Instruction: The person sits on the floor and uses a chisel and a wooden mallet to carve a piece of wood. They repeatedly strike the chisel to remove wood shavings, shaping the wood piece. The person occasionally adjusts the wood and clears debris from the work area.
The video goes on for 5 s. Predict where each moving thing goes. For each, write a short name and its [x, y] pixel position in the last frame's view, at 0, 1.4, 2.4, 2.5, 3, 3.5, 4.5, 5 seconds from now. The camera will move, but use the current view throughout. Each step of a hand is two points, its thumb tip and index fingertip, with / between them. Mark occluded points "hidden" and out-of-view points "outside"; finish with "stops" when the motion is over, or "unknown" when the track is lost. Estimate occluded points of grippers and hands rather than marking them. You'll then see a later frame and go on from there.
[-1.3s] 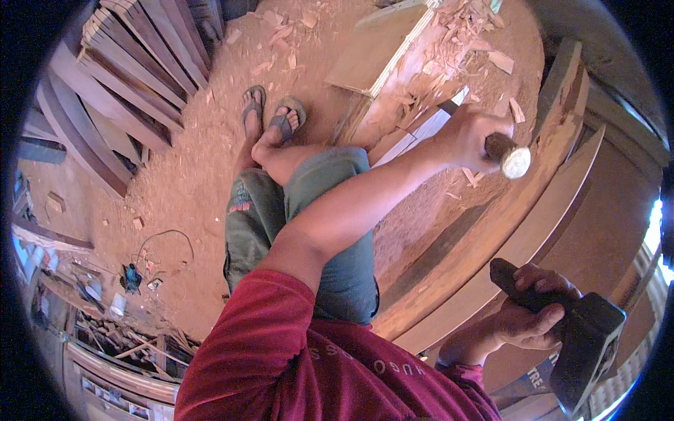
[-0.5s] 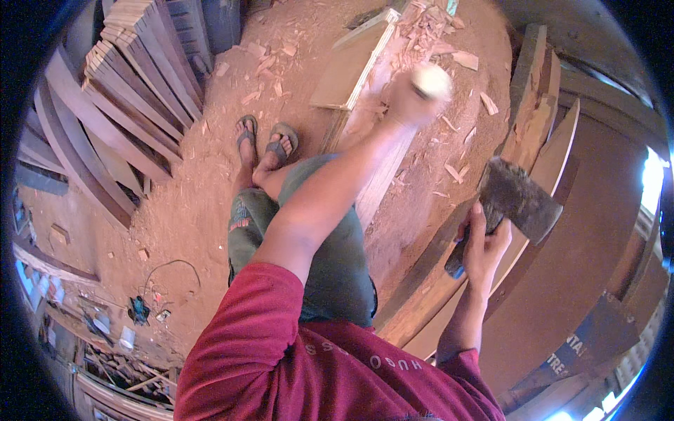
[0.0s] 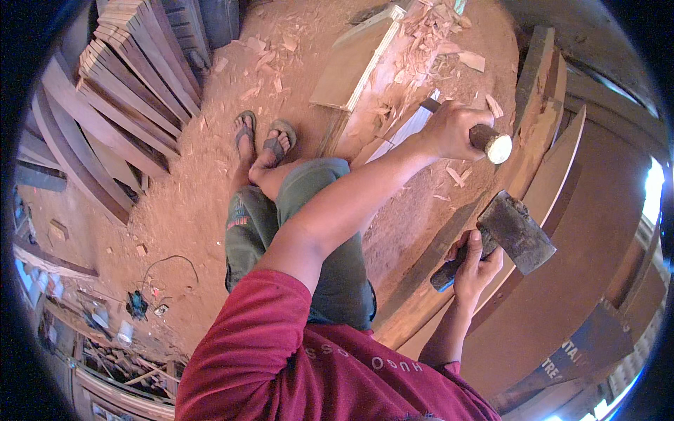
chisel with pale-capped wooden handle: [468, 128] [369, 38] [476, 117] [475, 117] [476, 116] [471, 110] [471, 123] [464, 118]
short-handled hatchet: [497, 240] [511, 231] [545, 254] [579, 286] [584, 300] [523, 176] [575, 304] [506, 188]
left hand: [485, 149]/[482, 132] [401, 25]/[394, 24] [495, 137]/[492, 121] [495, 137]/[491, 122] [492, 133]/[497, 118] [486, 126]/[493, 111] [487, 139]/[485, 128] [478, 135]/[476, 126]
right hand: [475, 231]/[471, 238] [489, 229]/[489, 231] [528, 236]/[515, 239] [567, 261]/[548, 249] [574, 237]/[567, 221] [498, 175]/[497, 187] [584, 286]/[568, 267] [485, 184]/[483, 200]

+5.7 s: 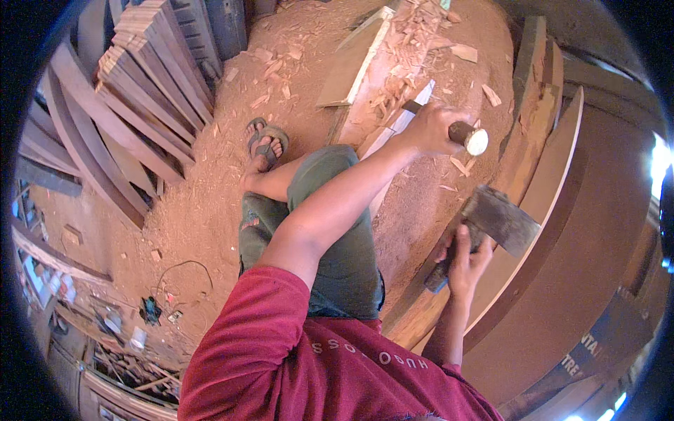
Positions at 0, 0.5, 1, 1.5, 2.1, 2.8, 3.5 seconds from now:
chisel with pale-capped wooden handle: [445, 124] [443, 118] [438, 109] [434, 112] [436, 128] [335, 55] [425, 131]
short-handled hatchet: [483, 228] [533, 237] [498, 167] [486, 225] [577, 297] [505, 212] [481, 189]
left hand: [463, 147]/[470, 125] [459, 134]/[459, 117] [455, 127]/[455, 111] [452, 128]/[448, 110] [451, 143]/[449, 129] [362, 33]/[345, 33] [444, 146]/[445, 129]
right hand: [463, 226]/[460, 232] [490, 195]/[493, 195] [472, 171]/[477, 174] [467, 225]/[464, 233] [571, 268]/[547, 255] [478, 210]/[476, 223] [459, 198]/[457, 207]

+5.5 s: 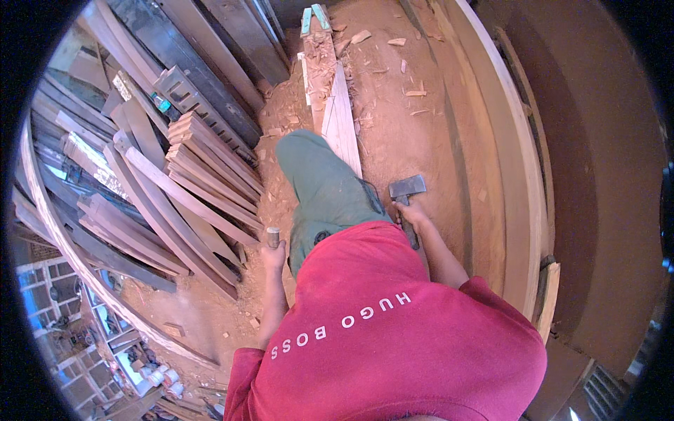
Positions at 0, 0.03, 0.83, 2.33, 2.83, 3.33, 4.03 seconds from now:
chisel with pale-capped wooden handle: [274, 242] [275, 241] [275, 142] [332, 146] [333, 141] [330, 133] [340, 136]
short-handled hatchet: [405, 199] [406, 198] [421, 195] [367, 169] [377, 179] [369, 161] [411, 173]
left hand: [283, 241]/[276, 243] [285, 240]/[279, 243] [290, 129]/[284, 123] [342, 151]/[338, 143] [344, 147]/[338, 135] [334, 132]/[329, 125] [354, 137]/[347, 128]
right hand: [393, 204]/[396, 209] [393, 203]/[396, 209] [409, 196]/[413, 200] [369, 177]/[376, 176] [361, 176]/[363, 162] [363, 170]/[369, 159] [395, 183]/[396, 179]

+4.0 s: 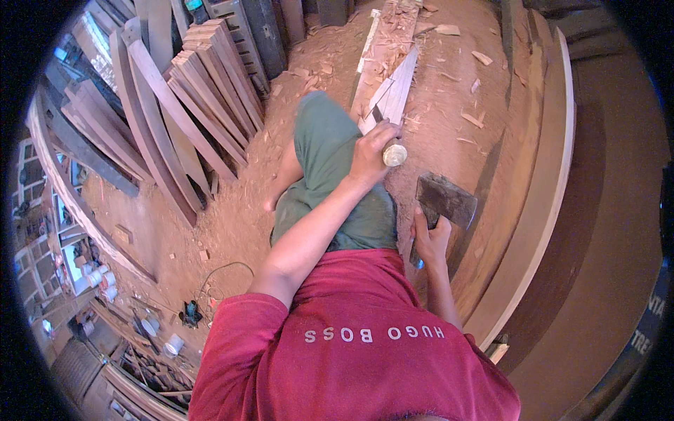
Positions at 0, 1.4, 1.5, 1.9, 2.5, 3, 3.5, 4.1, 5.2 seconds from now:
chisel with pale-capped wooden handle: [386, 137] [382, 132] [382, 133] [380, 128] [368, 113] [359, 72] [371, 130] [332, 75] [397, 120]
short-handled hatchet: [436, 210] [438, 245] [411, 200] [399, 181] [421, 192] [434, 215] [434, 214] [430, 215] [433, 202]
left hand: [401, 146]/[399, 134] [392, 142]/[394, 130] [392, 140]/[394, 129] [388, 137]/[390, 128] [383, 118]/[383, 109] [370, 62]/[371, 61] [380, 133]/[383, 129] [331, 68]/[330, 65] [408, 131]/[412, 121]
right hand: [416, 213]/[418, 207] [405, 209]/[410, 191] [398, 202]/[407, 190] [395, 192]/[405, 182] [405, 194]/[411, 182] [420, 214]/[425, 204] [421, 214]/[425, 203] [416, 209]/[415, 218] [415, 204]/[417, 213]

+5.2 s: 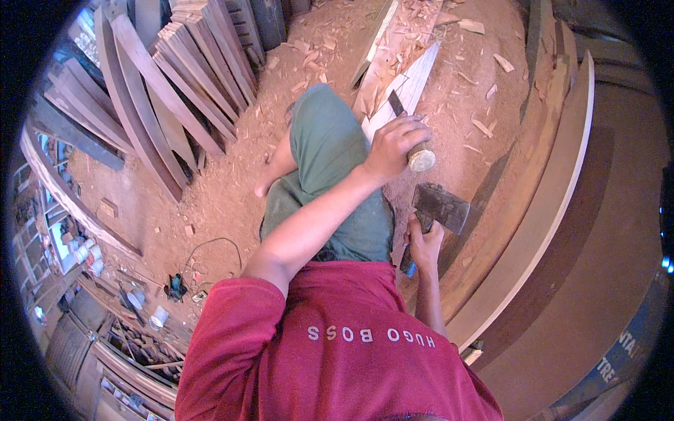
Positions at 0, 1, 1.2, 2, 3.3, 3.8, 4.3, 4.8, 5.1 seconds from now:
chisel with pale-capped wooden handle: [409, 132] [412, 132] [412, 132] [412, 126] [367, 73] [370, 67] [363, 73] [357, 22] [360, 67]
short-handled hatchet: [432, 216] [438, 216] [439, 217] [447, 190] [442, 208] [442, 205] [429, 207] [436, 214] [434, 209]
left hand: [419, 145]/[426, 135] [425, 144]/[430, 133] [424, 144]/[430, 134] [422, 137]/[425, 124] [385, 79]/[385, 69] [400, 91]/[407, 76] [384, 97]/[381, 80] [388, 45]/[381, 33] [388, 95]/[386, 75]
right hand: [413, 216]/[413, 224] [416, 218]/[421, 212] [417, 219]/[421, 211] [427, 201]/[433, 193] [424, 205]/[426, 205] [421, 201]/[419, 210] [413, 205]/[411, 210] [422, 211]/[416, 224] [420, 206]/[416, 218]

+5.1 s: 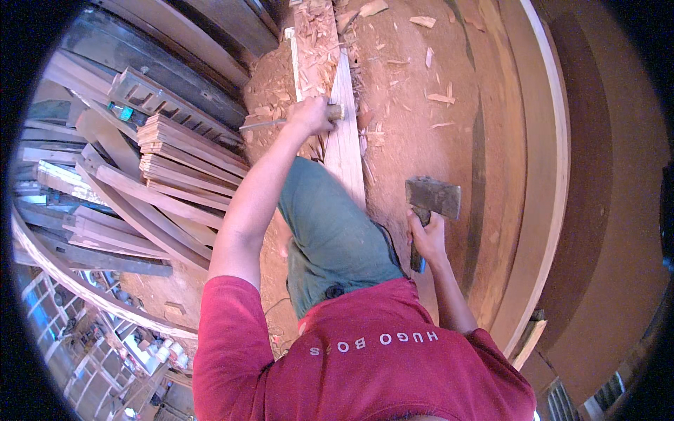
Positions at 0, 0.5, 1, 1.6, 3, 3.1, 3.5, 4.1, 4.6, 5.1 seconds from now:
chisel with pale-capped wooden handle: [295, 119] [328, 80] [328, 103] [361, 116] [330, 130] [327, 132] [175, 203] [279, 288] [282, 299] [281, 309]
short-handled hatchet: [425, 208] [424, 209] [424, 208] [446, 185] [418, 188] [412, 184] [386, 152] [405, 135] stops
left hand: [332, 128]/[322, 110] [344, 73]/[336, 67] [353, 95]/[341, 103] [390, 121]/[378, 105] [349, 128]/[340, 121] [326, 123]/[317, 119] [175, 178]/[178, 187] [282, 281]/[280, 281] [285, 292]/[282, 293] [282, 300]/[283, 305]
right hand: [410, 212]/[412, 226] [407, 216]/[408, 226] [407, 214]/[409, 224] [421, 184]/[421, 196] [404, 189]/[406, 191] [400, 193]/[403, 195] [384, 156]/[392, 159] [325, 106]/[337, 102] [332, 104]/[336, 101] [329, 107]/[343, 99]

